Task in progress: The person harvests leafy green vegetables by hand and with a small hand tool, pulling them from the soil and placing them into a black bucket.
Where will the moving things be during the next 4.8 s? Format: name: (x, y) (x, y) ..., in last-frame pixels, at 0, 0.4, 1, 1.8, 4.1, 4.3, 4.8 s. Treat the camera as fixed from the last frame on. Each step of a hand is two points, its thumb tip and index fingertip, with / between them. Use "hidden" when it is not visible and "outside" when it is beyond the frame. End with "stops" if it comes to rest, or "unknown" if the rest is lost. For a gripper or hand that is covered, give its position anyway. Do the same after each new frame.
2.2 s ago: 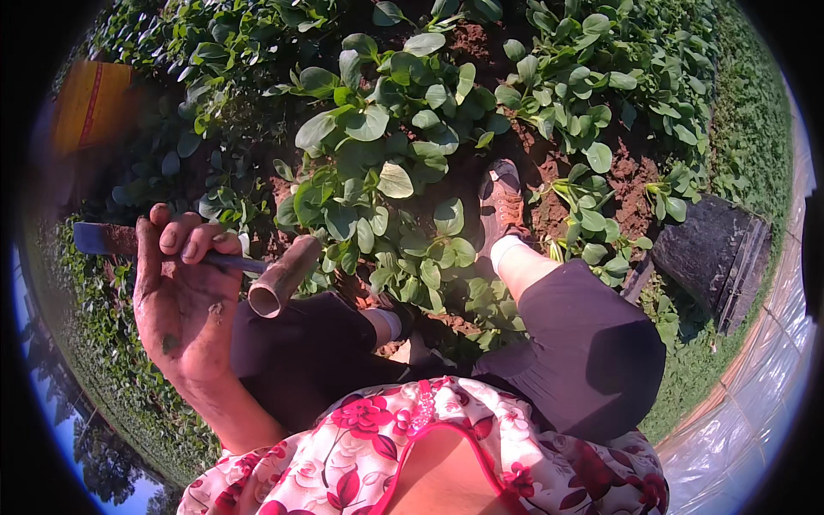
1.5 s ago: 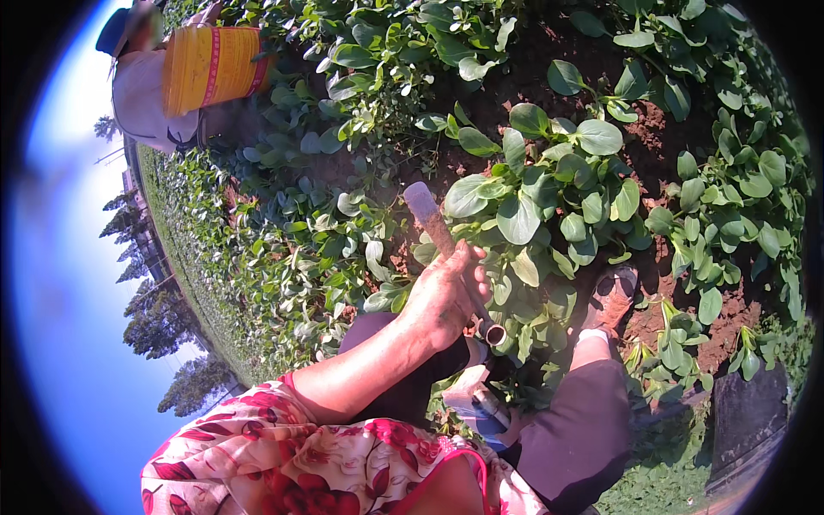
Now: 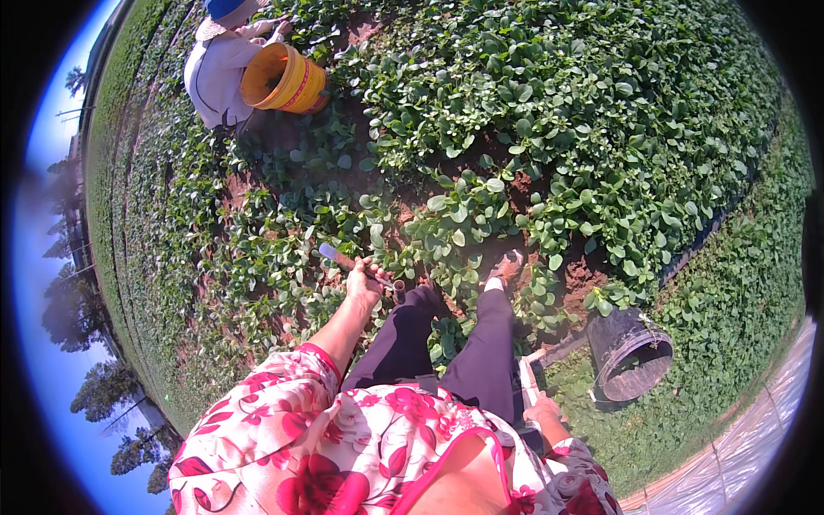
small hand hoe: (363, 270) (395, 267) (411, 272) (433, 263) (295, 343) (287, 326) (306, 294)
small padded wooden stool: (530, 393) (566, 322) (562, 284) (562, 274) (556, 279) stops
left hand: (357, 257)/(370, 260) (387, 248)/(398, 254) (406, 253)/(414, 261) (431, 249)/(437, 256) (285, 338)/(288, 333) (279, 314)/(284, 311) (290, 271)/(299, 271)
right hand: (525, 419)/(542, 399) (559, 356)/(571, 333) (563, 306)/(559, 286) (571, 294)/(565, 272) unknown

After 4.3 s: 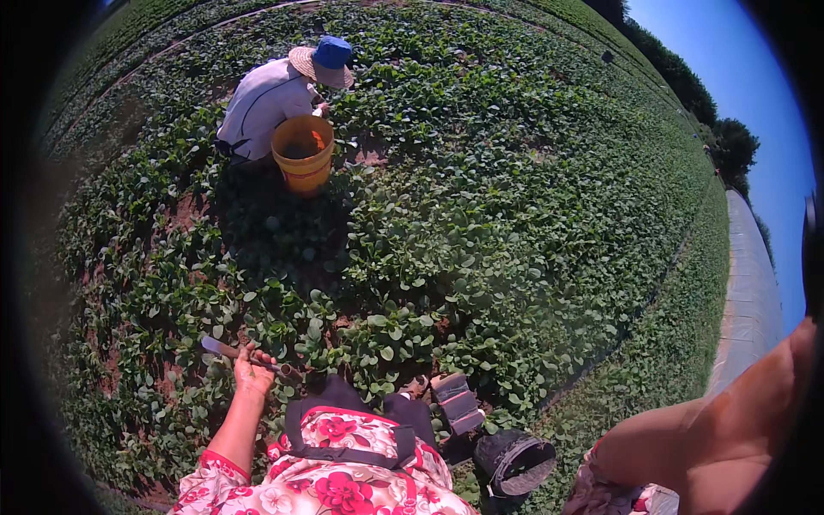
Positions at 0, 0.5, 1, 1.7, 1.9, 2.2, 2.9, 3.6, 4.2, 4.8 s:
small hand hoe: (251, 359) (303, 336) (377, 326) (451, 316) (474, 308) (520, 290) (558, 252) (555, 289) (553, 337) (550, 438)
left hand: (247, 344)/(255, 343) (297, 309)/(307, 314) (375, 307)/(387, 314) (452, 291)/(463, 300) (476, 284)/(486, 294) (526, 273)/(530, 281) (562, 242)/(566, 251) (560, 281)/(562, 288) (560, 334)/(557, 339) (542, 444)/(542, 443)

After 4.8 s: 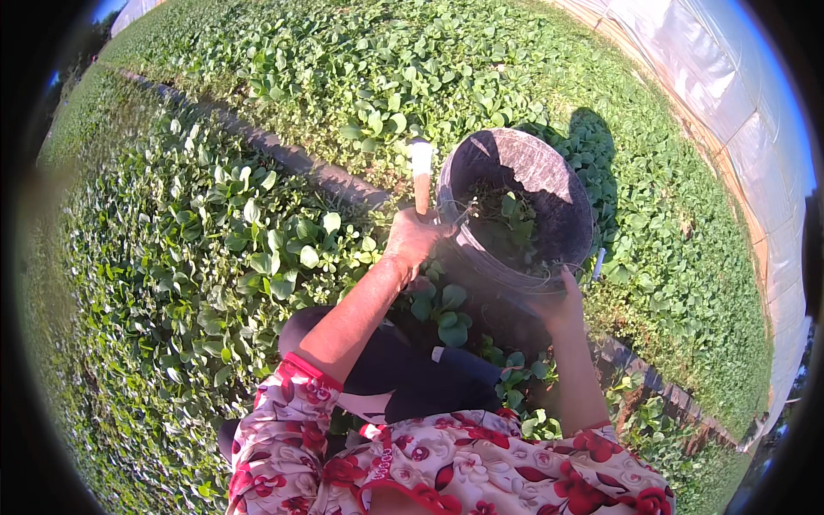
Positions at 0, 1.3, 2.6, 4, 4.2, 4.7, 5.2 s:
small hand hoe: (422, 206) (422, 199) (324, 162) (504, 328) (503, 330) (491, 330) (488, 322)
black bucket: (515, 212) (497, 185) (295, 132) (330, 154) stops
left hand: (451, 227)/(443, 219) (437, 206)/(428, 220) (313, 140)/(334, 136) (473, 303)/(479, 294) (470, 304)/(473, 298) (441, 304)/(445, 299) (456, 297)/(453, 284)
right hand: (566, 270)/(549, 267) (542, 243)/(534, 241) (387, 176)/(384, 160) (513, 343)/(516, 339) (510, 342)/(513, 339) (501, 350)/(503, 341) (496, 335)/(499, 328)

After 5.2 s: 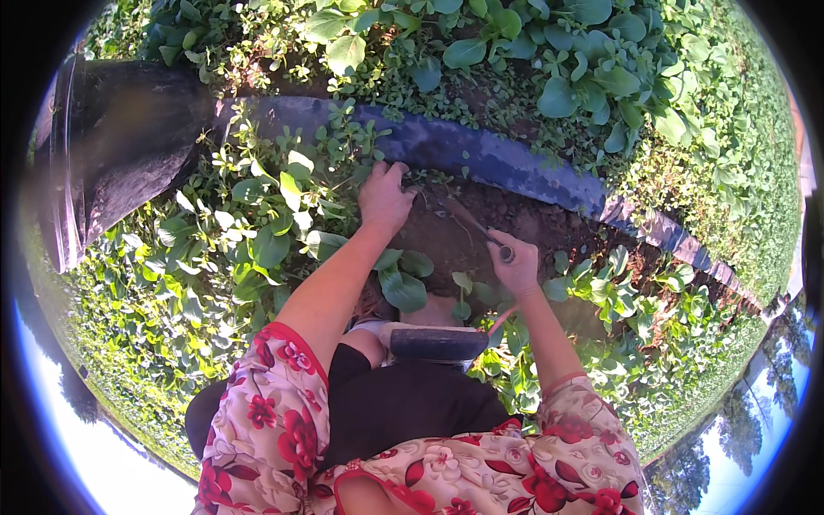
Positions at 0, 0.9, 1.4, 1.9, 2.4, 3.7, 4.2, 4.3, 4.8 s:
small hand hoe: (474, 224) (470, 224) (429, 242) (430, 242) (444, 248) (400, 174) (402, 209) (395, 210) (374, 193)
left hand: (415, 191)/(406, 171) (427, 179)/(402, 168) (402, 184)/(403, 178) (365, 172)/(365, 165) (398, 234)/(397, 225) (337, 193)/(339, 172) (333, 191)/(338, 175) (331, 200)/(335, 182) (324, 201)/(328, 185)
right hand: (490, 244)/(492, 232) (462, 265)/(473, 245) (424, 274)/(432, 265) (425, 274)/(431, 265) (460, 273)/(459, 258) (411, 187)/(408, 175) (413, 221)/(412, 209) (414, 230)/(412, 218) (391, 209)/(388, 197)

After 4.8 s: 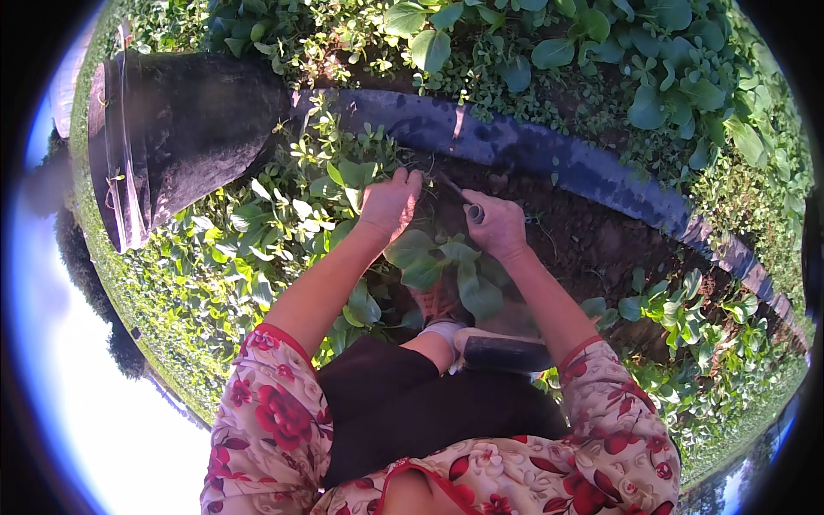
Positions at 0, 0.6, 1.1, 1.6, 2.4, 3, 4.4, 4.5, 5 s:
small hand hoe: (458, 193) (469, 186) (457, 204) hidden hidden (488, 242) (451, 225) (451, 240) (448, 185)
bunch of small leafy weeds: (389, 158) (409, 170) (414, 199) hidden hidden (404, 228) (385, 258) (383, 276) (365, 208)
left hand: (406, 197)/(410, 182) (400, 176)/(400, 164) (403, 206)/(398, 183) (418, 219)/(402, 200) (410, 196)/(406, 187) (418, 216)/(416, 208) (405, 255)/(399, 245) (407, 256)/(402, 244) (377, 193)/(378, 159)
right hand: (475, 210)/(473, 199) (489, 206)/(484, 192) (472, 216)/(464, 201) (493, 263)/(495, 257) (472, 243)/(471, 236) (493, 248)/(485, 235) (464, 225)/(458, 219) (469, 248)/(462, 237) (475, 202)/(469, 191)

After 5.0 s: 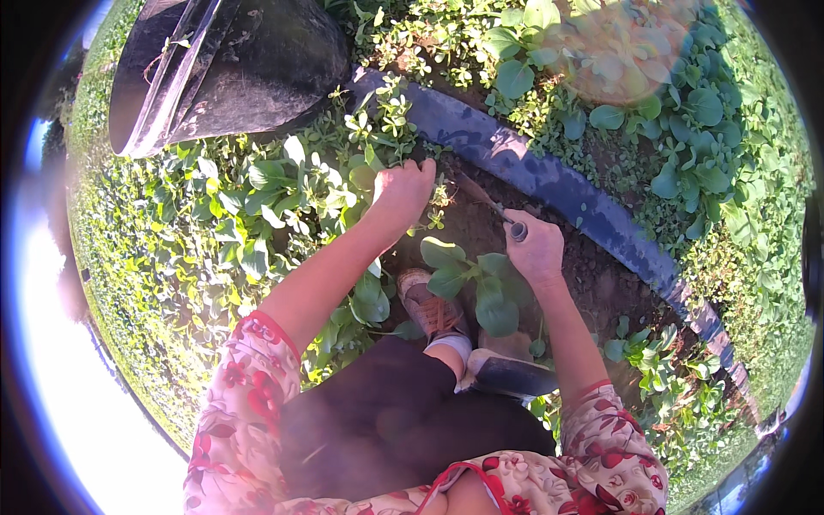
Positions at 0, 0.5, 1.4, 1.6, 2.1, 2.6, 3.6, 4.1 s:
small hand hoe: (491, 203) (485, 207) (494, 213) (461, 185) (426, 180) (436, 161) (432, 159) (433, 190)
bunch of small leafy weeds: (435, 196) (442, 180) (461, 186) (410, 173) (396, 183) (398, 182) (383, 162) (342, 157)
left hand: (413, 192)/(424, 161) (419, 174)/(420, 155) (440, 170)/(440, 160) (388, 163)/(386, 151) (380, 166)/(382, 155) (382, 167)/(384, 160) (367, 170)/(366, 150) (340, 147)/(343, 147)
right hand: (512, 225)/(508, 214) (501, 234)/(498, 217) (504, 230)/(502, 214) (479, 210)/(477, 196) (433, 188)/(428, 176) (445, 177)/(443, 166) (442, 177)/(440, 164) (456, 213)/(449, 197)

